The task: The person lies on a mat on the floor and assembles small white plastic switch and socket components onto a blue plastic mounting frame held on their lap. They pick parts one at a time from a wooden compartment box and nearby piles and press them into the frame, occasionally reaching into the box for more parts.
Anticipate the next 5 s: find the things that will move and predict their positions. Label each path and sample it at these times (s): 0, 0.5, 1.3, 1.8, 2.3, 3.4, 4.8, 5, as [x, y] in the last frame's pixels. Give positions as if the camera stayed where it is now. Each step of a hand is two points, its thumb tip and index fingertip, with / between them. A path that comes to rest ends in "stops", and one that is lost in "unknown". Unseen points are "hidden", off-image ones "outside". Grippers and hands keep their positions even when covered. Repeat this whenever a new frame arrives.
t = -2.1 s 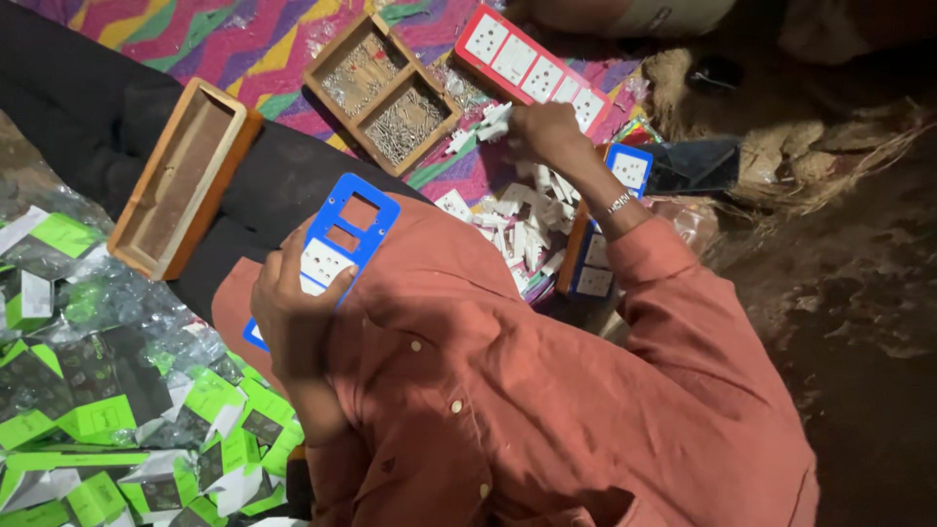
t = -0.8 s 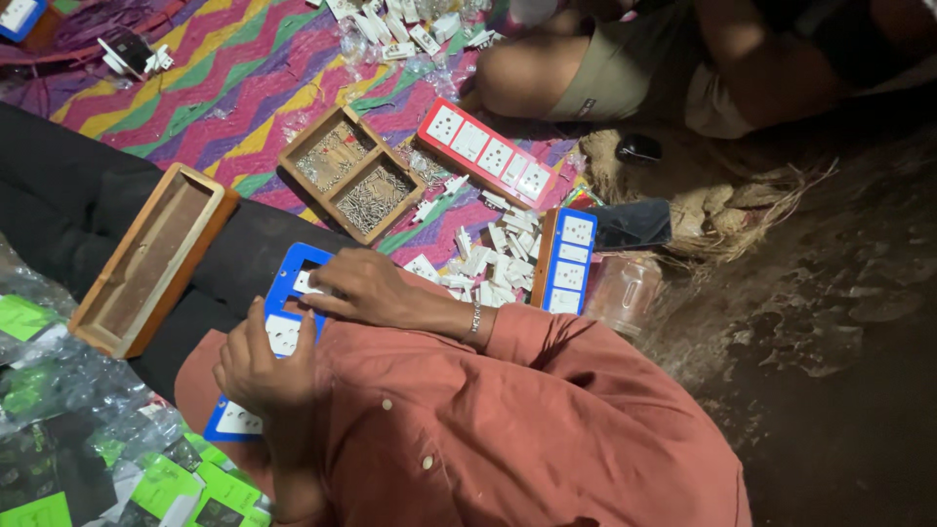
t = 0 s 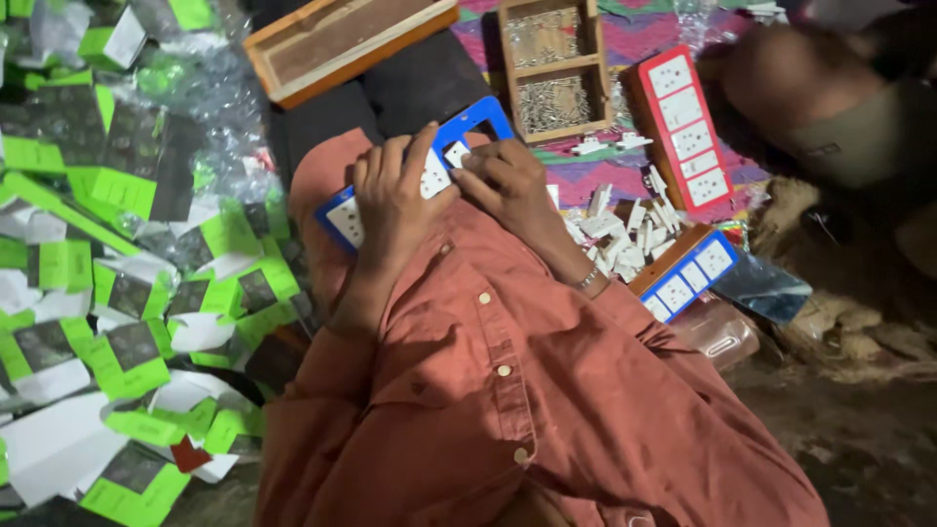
white plastic switch: [457, 155] [449, 154] [447, 158] [459, 158] [455, 133] [449, 152] stops
left hand: [454, 184]/[433, 127] [456, 188]/[440, 136] [421, 181]/[415, 147] [420, 183]/[406, 131] [451, 170]/[422, 131] [454, 180]/[431, 125] [452, 177]/[425, 137] [451, 176]/[424, 137]
right hand: [458, 177]/[467, 164] [452, 177]/[469, 164] [476, 184]/[444, 127] [463, 174]/[470, 136] [472, 146]/[472, 163] [528, 111]/[531, 100] [549, 92]/[552, 90] [553, 94]/[551, 93]

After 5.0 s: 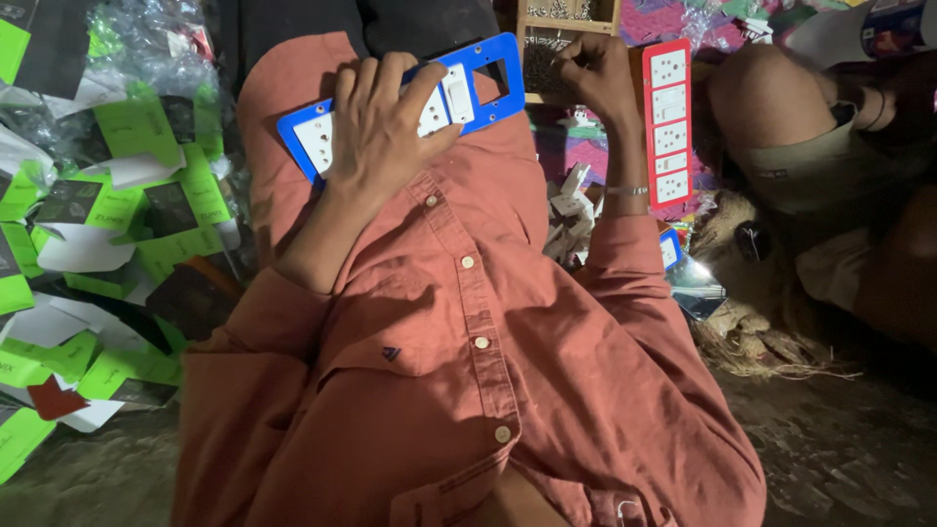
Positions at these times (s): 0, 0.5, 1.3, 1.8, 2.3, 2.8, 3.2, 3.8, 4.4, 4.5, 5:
right hand: [561, 59]/[559, 57] [565, 56]/[546, 39] [555, 36]/[550, 23] [529, 69]/[538, 50] [532, 49]/[538, 53] [553, 71]/[554, 67] [498, 78]/[499, 68] [462, 77]/[462, 66] [457, 69]/[483, 18] [456, 72]/[482, 16] [451, 74]/[472, 40]

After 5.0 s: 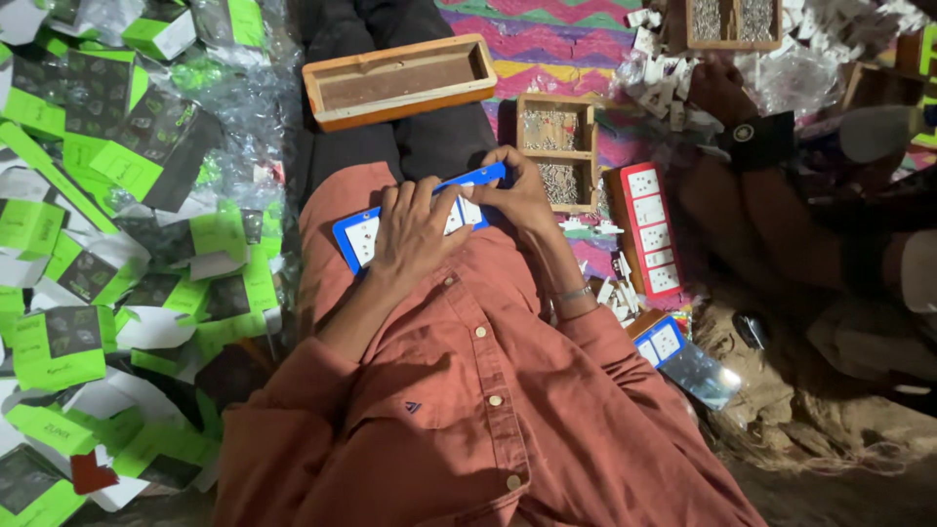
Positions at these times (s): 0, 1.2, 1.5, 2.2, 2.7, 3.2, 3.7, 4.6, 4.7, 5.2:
blue plastic mounting frame: [420, 217] [413, 220] [407, 221] [409, 221] [415, 219] [420, 215] [426, 170] [363, 143] stops
white plastic switch: [470, 206] [468, 217] [467, 212] [468, 213] [472, 214] [471, 212] [430, 163] [357, 107] [355, 106] [350, 113]
left hand: [466, 227]/[457, 190] [467, 236]/[461, 190] [462, 234]/[450, 183] [462, 232]/[450, 194] [465, 245]/[462, 197] [464, 236]/[461, 194] [437, 199]/[415, 147] [344, 130]/[384, 111] [340, 130]/[383, 109] [334, 142]/[386, 110]
right hand: [467, 194]/[483, 170] [467, 203]/[483, 177] [462, 208]/[480, 179] [465, 202]/[480, 181] [483, 178]/[482, 167] [488, 189]/[491, 156] [560, 143]/[563, 141] [570, 80]/[562, 91] [566, 81]/[559, 94] [543, 111]/[559, 112]

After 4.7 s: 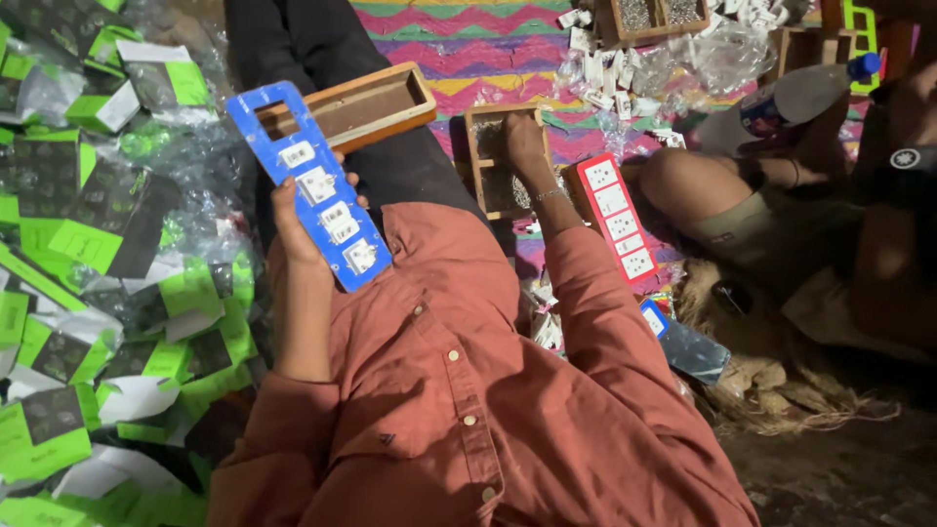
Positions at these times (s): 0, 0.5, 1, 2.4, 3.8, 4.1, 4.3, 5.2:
blue plastic mounting frame: [309, 186] [307, 188] [381, 188] stops
white plastic switch: [296, 154] [291, 161] [373, 153] stops
left hand: [284, 179]/[326, 151] [279, 192]/[328, 152] [359, 167]/[399, 162] [363, 156]/[401, 162] [360, 160]/[398, 159] [357, 162]/[396, 160] [355, 161]/[395, 163] [361, 162]/[399, 167]
right hand: [501, 94]/[500, 107] [487, 126]/[503, 124] [459, 129]/[456, 134] [395, 151]/[393, 147] [388, 154]/[388, 146] [392, 157]/[388, 145] [408, 147]/[397, 146] [397, 158]/[399, 156]

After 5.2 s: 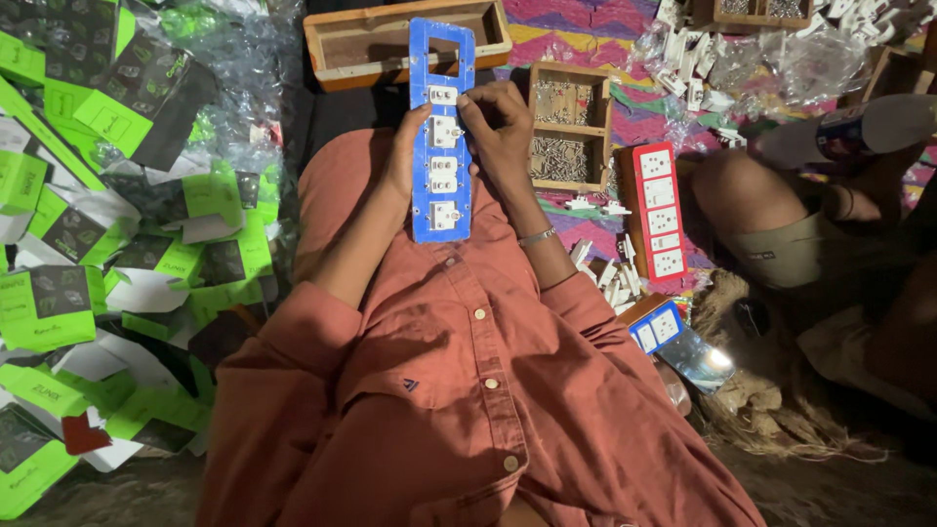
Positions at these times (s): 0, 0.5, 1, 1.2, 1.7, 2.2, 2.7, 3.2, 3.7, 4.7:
left hand: [425, 100]/[462, 114] [423, 106]/[459, 117] [426, 110]/[462, 122] [425, 112]/[461, 117] [425, 114]/[461, 120] [429, 115]/[463, 118] [428, 119]/[464, 120] [432, 119]/[463, 123] stops
right hand: [465, 104]/[467, 102] [463, 104]/[464, 93] [465, 107]/[461, 93] [465, 107]/[464, 99] [468, 114]/[461, 110] [470, 113]/[468, 96] [484, 126]/[463, 102] [466, 105]/[470, 108] stops

